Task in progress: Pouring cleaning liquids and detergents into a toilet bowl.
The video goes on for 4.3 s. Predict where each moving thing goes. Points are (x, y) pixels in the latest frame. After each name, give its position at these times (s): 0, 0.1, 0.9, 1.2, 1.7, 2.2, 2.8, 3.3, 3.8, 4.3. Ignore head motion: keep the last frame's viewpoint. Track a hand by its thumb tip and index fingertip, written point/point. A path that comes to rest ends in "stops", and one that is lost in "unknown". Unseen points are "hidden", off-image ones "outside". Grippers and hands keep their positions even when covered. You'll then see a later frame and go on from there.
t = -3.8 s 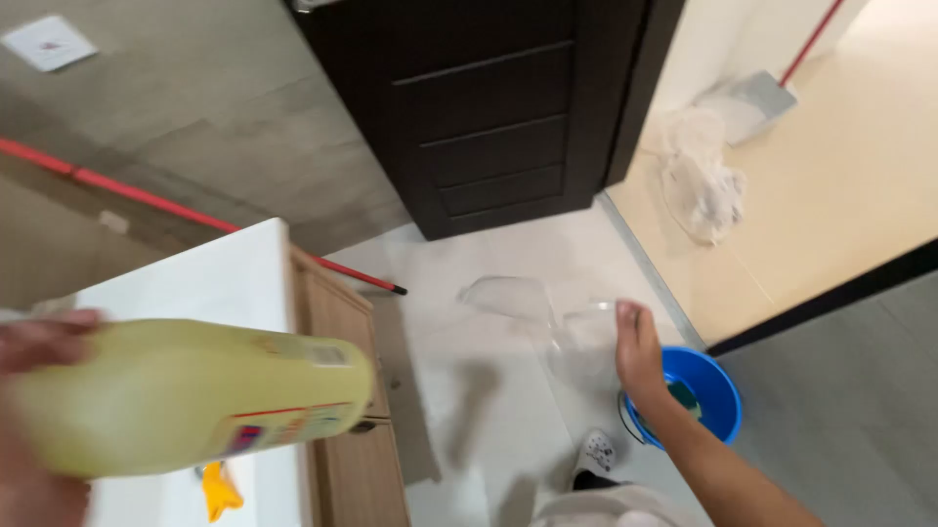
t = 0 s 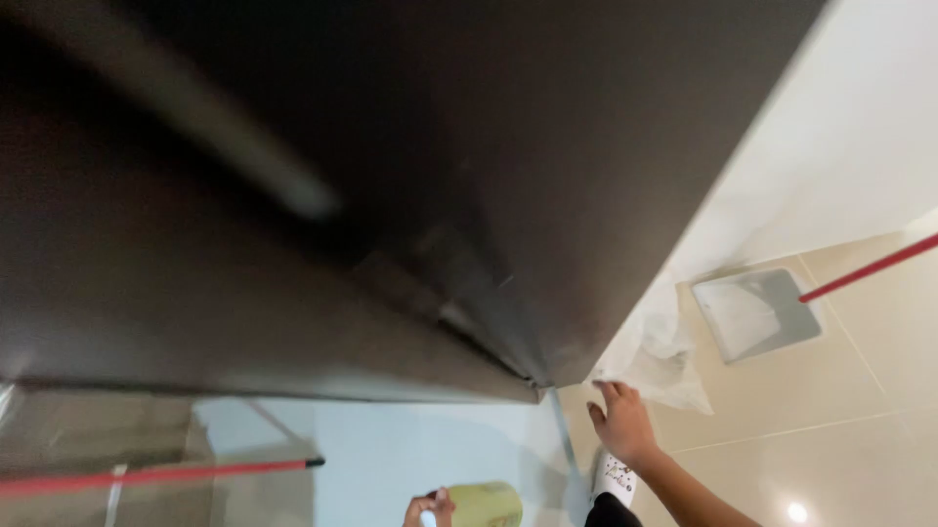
bottle of yellow liquid: hidden (467, 502) outside hidden outside outside outside outside outside outside
small white bottle cap: hidden (418, 522) outside outside outside outside outside outside outside outside
right hand: (587, 411)/(592, 385) (552, 483)/(542, 434) outside outside outside outside outside outside outside outside

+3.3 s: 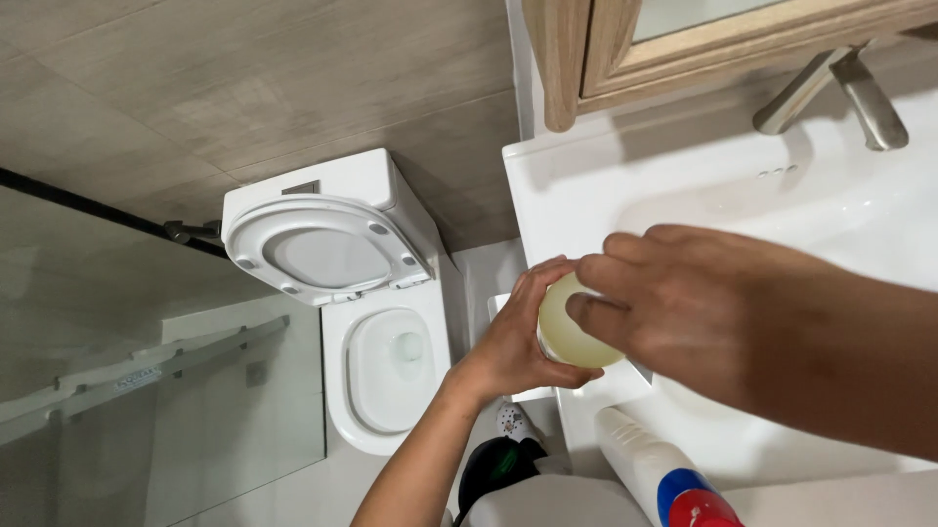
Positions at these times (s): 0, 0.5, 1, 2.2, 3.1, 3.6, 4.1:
bottle of yellow liquid: (577, 325) (597, 312) (582, 301) (590, 304) (588, 293) (592, 289) (599, 297)
small white bottle cap: (592, 270) (587, 250) (579, 239) stops
metal utility blade: (642, 370) (642, 370) (635, 337) (616, 281) (656, 246) (616, 270) hidden
left hand: (595, 383)/(577, 265) (596, 370)/(572, 267) (524, 306)/(523, 270) (612, 322)/(605, 273) (612, 304)/(575, 251) (619, 312)/(587, 250) (628, 318)/(589, 253)
right hand: (688, 336)/(628, 301) (593, 266)/(583, 233) (636, 356)/(650, 343) (677, 289)/(657, 273) (687, 262)/(690, 243) (646, 298)/(652, 286) (675, 297)/(659, 292)

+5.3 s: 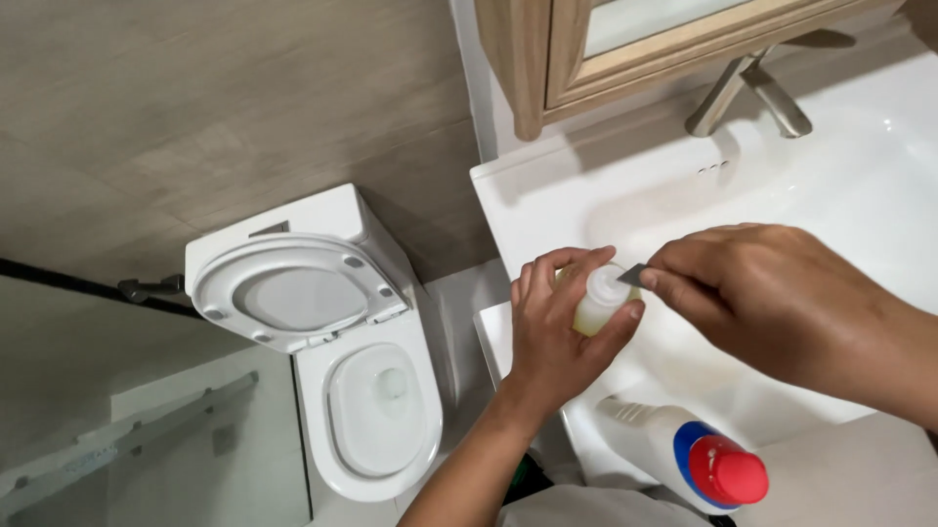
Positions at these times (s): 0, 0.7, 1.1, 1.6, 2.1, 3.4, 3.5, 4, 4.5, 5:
bottle of yellow liquid: (601, 303) (615, 317) (612, 316) (616, 312) (623, 313) (629, 313) (628, 318) (629, 313) (632, 316) (626, 304)
metal utility blade: (633, 275) (648, 288) (643, 287) (638, 286) (654, 284) (655, 299) (658, 303) (669, 281) (658, 280) (717, 263)
left hand: (639, 310)/(609, 254) (650, 348)/(626, 271) (652, 348)/(624, 271) (653, 337)/(615, 268) (653, 347)/(610, 265) (668, 346)/(608, 272) (666, 343)/(606, 270) (657, 339)/(619, 262) (671, 353)/(632, 271) (670, 335)/(629, 264)
right hand: (646, 290)/(657, 279) (665, 297)/(700, 324) (684, 323)/(706, 331) (687, 319)/(690, 314) (673, 292)/(711, 337) (703, 345)/(701, 327) (712, 342)/(707, 322) (695, 300)/(711, 305) (688, 303)/(709, 322) (737, 287)/(754, 306)

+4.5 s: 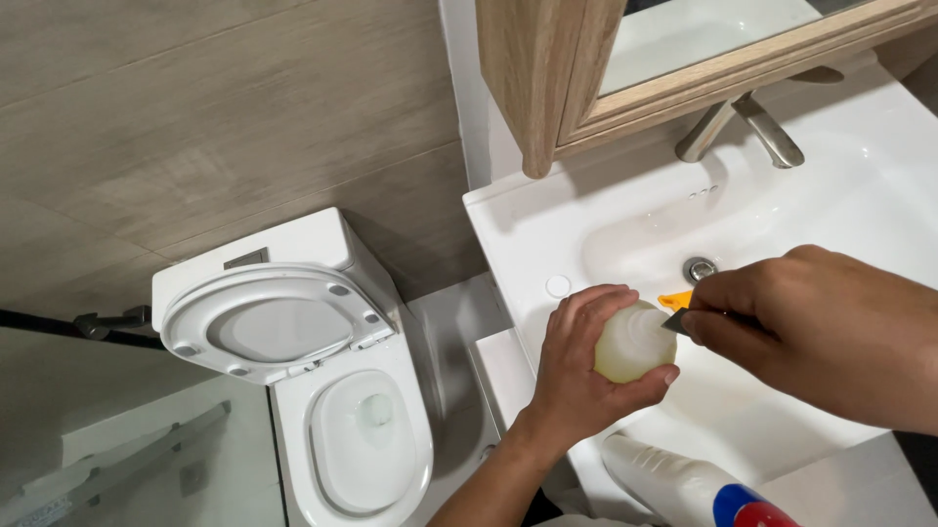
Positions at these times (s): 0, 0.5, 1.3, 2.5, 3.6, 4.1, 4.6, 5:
bottle of yellow liquid: (633, 344) (629, 331) (607, 307) stops
metal utility blade: (676, 322) (723, 295) (608, 371) (617, 382) stops
orange plastic scraper: (676, 300) (676, 300) (676, 300) (747, 379) (798, 415) stops
white bottle with red cap and blue collar: (682, 485) (682, 485) (682, 485) (682, 485) (755, 494) (662, 454) (672, 219) (581, 203)
left hand: (672, 379)/(631, 297) (670, 360)/(628, 291) (578, 342)/(532, 279) (486, 356)/(483, 343) (796, 523)/(785, 473) outside/(674, 428) (560, 342)/(534, 290) (505, 275)/(513, 271)
right hand: (692, 333)/(712, 350) (733, 311)/(748, 329) (599, 381)/(604, 379) (757, 401)/(727, 367) (698, 462)/(659, 423) (645, 478)/(629, 410) (632, 256)/(630, 226) (556, 235)/(555, 203)

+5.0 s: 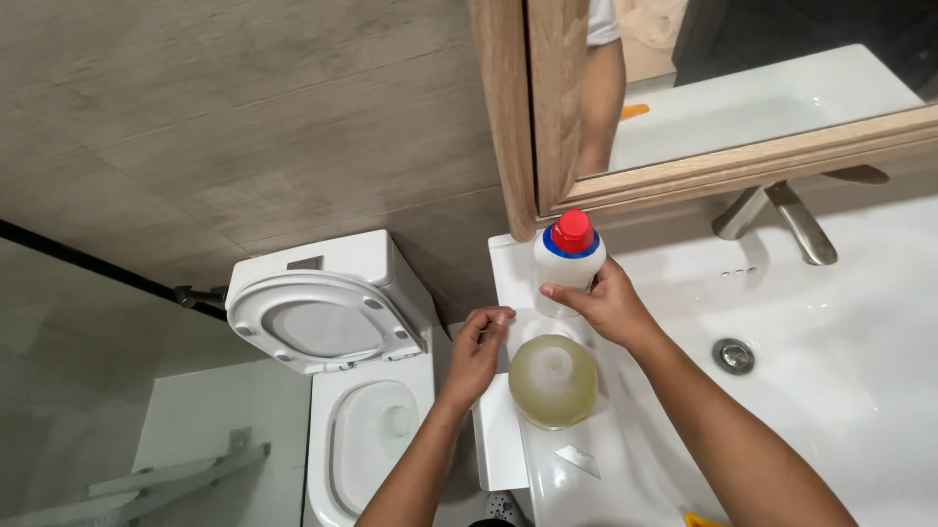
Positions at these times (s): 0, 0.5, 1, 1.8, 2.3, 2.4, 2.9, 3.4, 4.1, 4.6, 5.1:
bottle of yellow liquid: (553, 381) (553, 381) (553, 381) (553, 381) (553, 381) (553, 381) (553, 381) (553, 381) (553, 381) (514, 366) (507, 373)
metal utility blade: (577, 460) (577, 460) (577, 460) (577, 460) (577, 460) (577, 460) (577, 460) (577, 460) (577, 460) (562, 422) (591, 397)
white bottle with red cap and blue collar: (566, 266) (566, 257) (542, 259) stops
left hand: (501, 319)/(512, 316) (506, 290)/(505, 276) (562, 382)/(547, 372) (564, 369)/(552, 357) (553, 318)/(557, 314) (557, 319)/(555, 317) (564, 323)/(553, 318) (578, 335)/(556, 331) (503, 352)/(504, 317) (550, 382)/(529, 331) (526, 383)/(533, 345)
right hand: (548, 291)/(556, 261) (548, 299)/(592, 228) (575, 391)/(595, 341) (569, 359)/(575, 341) (578, 326)/(578, 320) (581, 325)/(584, 323) (571, 329)/(579, 328) (573, 339)/(577, 342) (627, 437)/(632, 426) (574, 427)/(600, 410) (642, 414)/(630, 392)

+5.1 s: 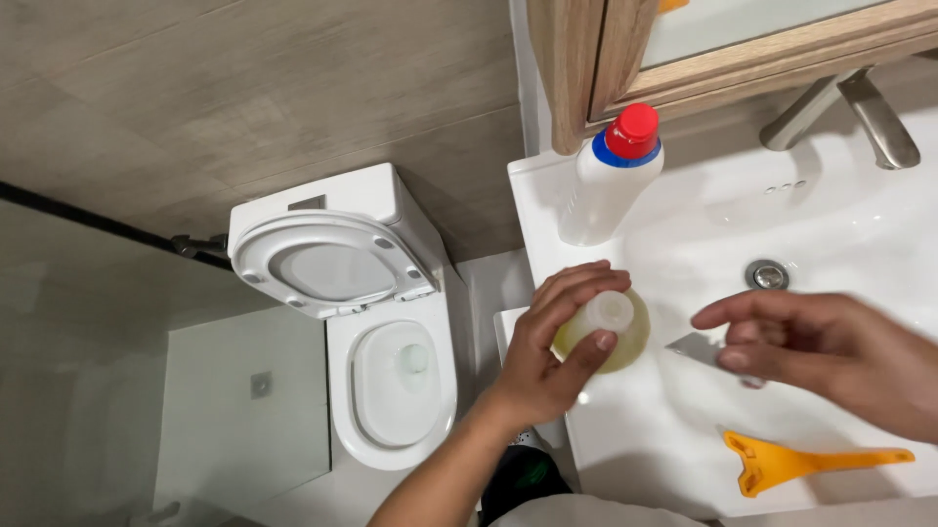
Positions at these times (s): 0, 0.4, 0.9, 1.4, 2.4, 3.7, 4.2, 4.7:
bottle of yellow liquid: (605, 328) (613, 326) (610, 327) (607, 327) (620, 351) (641, 340) (634, 351) (634, 351)
metal utility blade: (696, 350) (624, 267) (612, 267) (598, 284) (638, 318) hidden hidden hidden
left hand: (618, 336)/(622, 292) (647, 361)/(628, 305) (644, 362)/(625, 308) (645, 360)/(624, 306) (650, 369)/(634, 314) (682, 365)/(661, 317) (567, 358)/(541, 310) (470, 315)/(475, 309)
right hand: (729, 362)/(710, 338) (705, 346)/(688, 326) (716, 365)/(690, 329) (708, 388)/(681, 322) (731, 350)/(709, 320) unknown

